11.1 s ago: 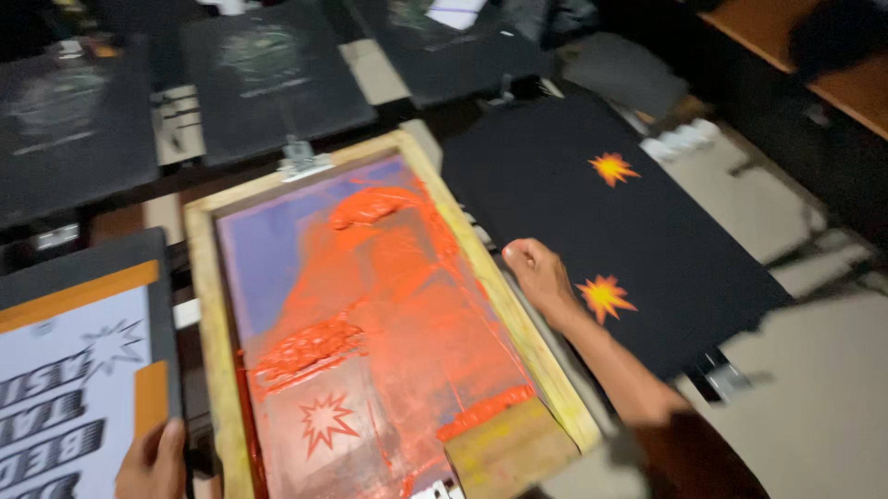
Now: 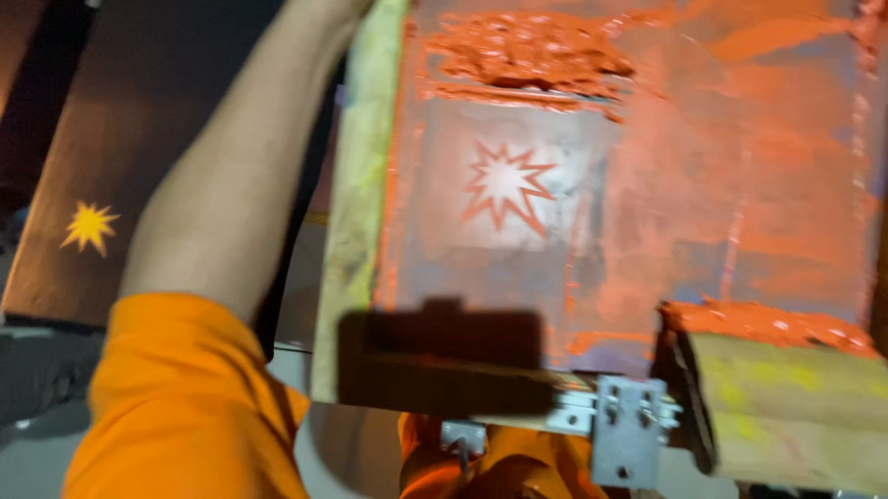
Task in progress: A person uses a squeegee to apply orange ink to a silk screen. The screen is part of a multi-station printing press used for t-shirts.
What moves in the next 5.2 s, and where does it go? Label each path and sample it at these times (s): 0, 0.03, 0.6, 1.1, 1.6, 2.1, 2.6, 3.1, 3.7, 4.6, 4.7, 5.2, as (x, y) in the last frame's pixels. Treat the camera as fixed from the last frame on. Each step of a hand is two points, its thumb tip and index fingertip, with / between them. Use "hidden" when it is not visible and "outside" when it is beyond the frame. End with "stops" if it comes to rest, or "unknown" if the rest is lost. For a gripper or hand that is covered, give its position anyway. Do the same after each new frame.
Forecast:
wooden silk screen frame with orange ink: (638, 69) (633, 78) (576, 130) (583, 137) (582, 141) (587, 115) (582, 123) (599, 92) (587, 85) (580, 111) (576, 109) (571, 95)
right hand: (611, 434)/(618, 401) (617, 428)/(631, 399) (614, 396)/(613, 409) outside outside outside outside outside/(880, 74) outside outside/(826, 79) outside/(829, 74) outside

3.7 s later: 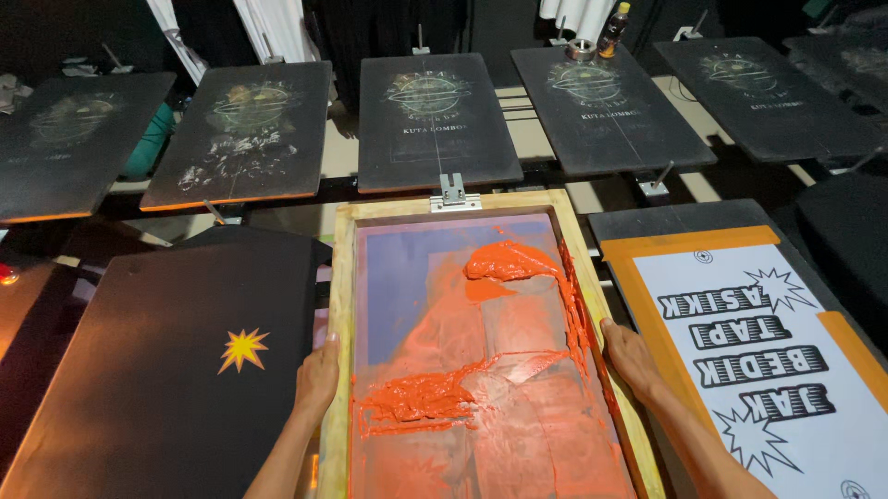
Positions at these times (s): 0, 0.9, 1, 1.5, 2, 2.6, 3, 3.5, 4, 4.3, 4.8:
wooden squeegee: (597, 498) (597, 498) (597, 498) (597, 498) outside (560, 473) (403, 422) (345, 425) (331, 432) outside (335, 441)
left hand: (334, 342)/(343, 370) (334, 347)/(343, 368) (334, 344)/(343, 365) (327, 348)/(324, 367) (356, 370)/(357, 377) outside/(543, 477) (401, 422)/(408, 391) (381, 433)/(385, 408) (391, 448)/(391, 431) outside (387, 447)/(399, 431)
right hand: (611, 326)/(621, 357) (603, 329)/(601, 357) (605, 327)/(601, 354) (614, 432)/(624, 426) outside outside/(596, 496) (458, 424)/(462, 404) (438, 428)/(438, 411) (444, 442)/(445, 426) outside (458, 449)/(447, 430)

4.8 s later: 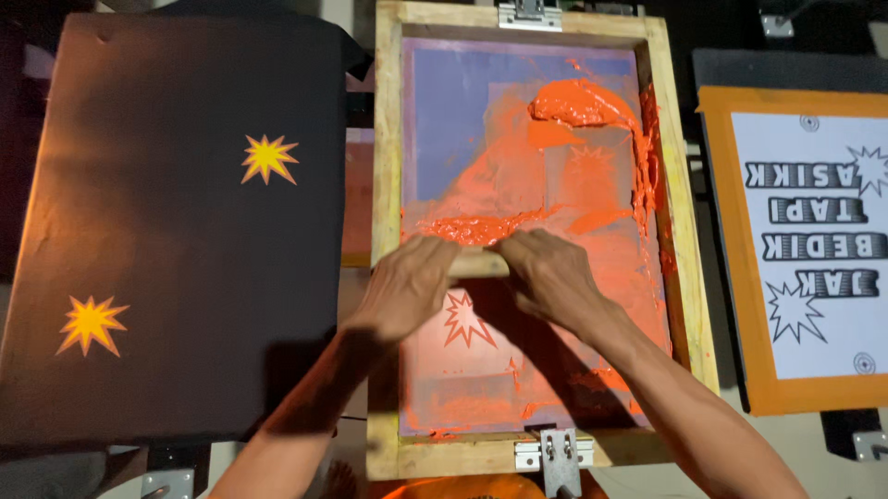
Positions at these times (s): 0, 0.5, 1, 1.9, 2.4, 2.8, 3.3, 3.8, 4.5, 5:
wooden squeegee: (475, 263) (468, 296) (474, 317) (459, 348) (467, 272) (456, 295) (469, 246) (470, 374) (460, 303) (470, 236)
left hand: (442, 281)/(458, 267) (447, 316)/(452, 314) (459, 335)/(507, 330) (444, 386)/(452, 375) (443, 291)/(455, 275) (443, 316)/(449, 304) (453, 276)/(459, 259) (441, 405)/(454, 397) (445, 318)/(452, 305) (445, 262)/(453, 250)
right hand: (515, 291)/(508, 271) (514, 338)/(510, 315) (527, 345)/(516, 331) (505, 394)/(497, 375) (512, 302)/(511, 279) (497, 336)/(490, 306) (504, 282)/(512, 260) (480, 411)/(497, 385) (499, 331)/(495, 312) (496, 270)/(512, 248)

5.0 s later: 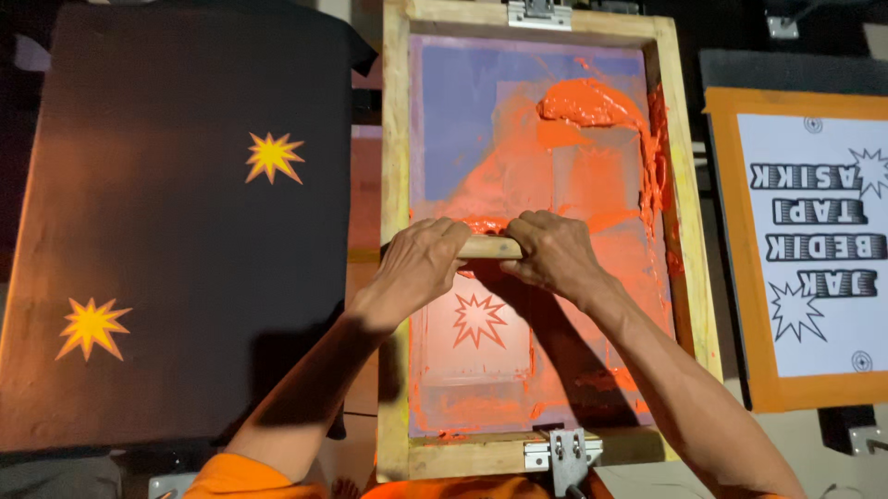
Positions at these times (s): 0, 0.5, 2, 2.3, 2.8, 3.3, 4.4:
wooden squeegee: (486, 248) (478, 415) (600, 125) (607, 182) (619, 144) (605, 139) (597, 127)
left hand: (454, 271)/(462, 259) (440, 443)/(449, 429) (579, 145)/(581, 130) (584, 202)/(586, 193) (586, 170)/(593, 152) (577, 164)/(579, 152) (575, 144)/(581, 129)
right hand: (504, 279)/(520, 257) (499, 437)/(500, 400) (607, 150)/(620, 132) (618, 210)/(627, 193) (643, 153)/(639, 149) (612, 163)/(630, 150) (605, 154)/(620, 135)

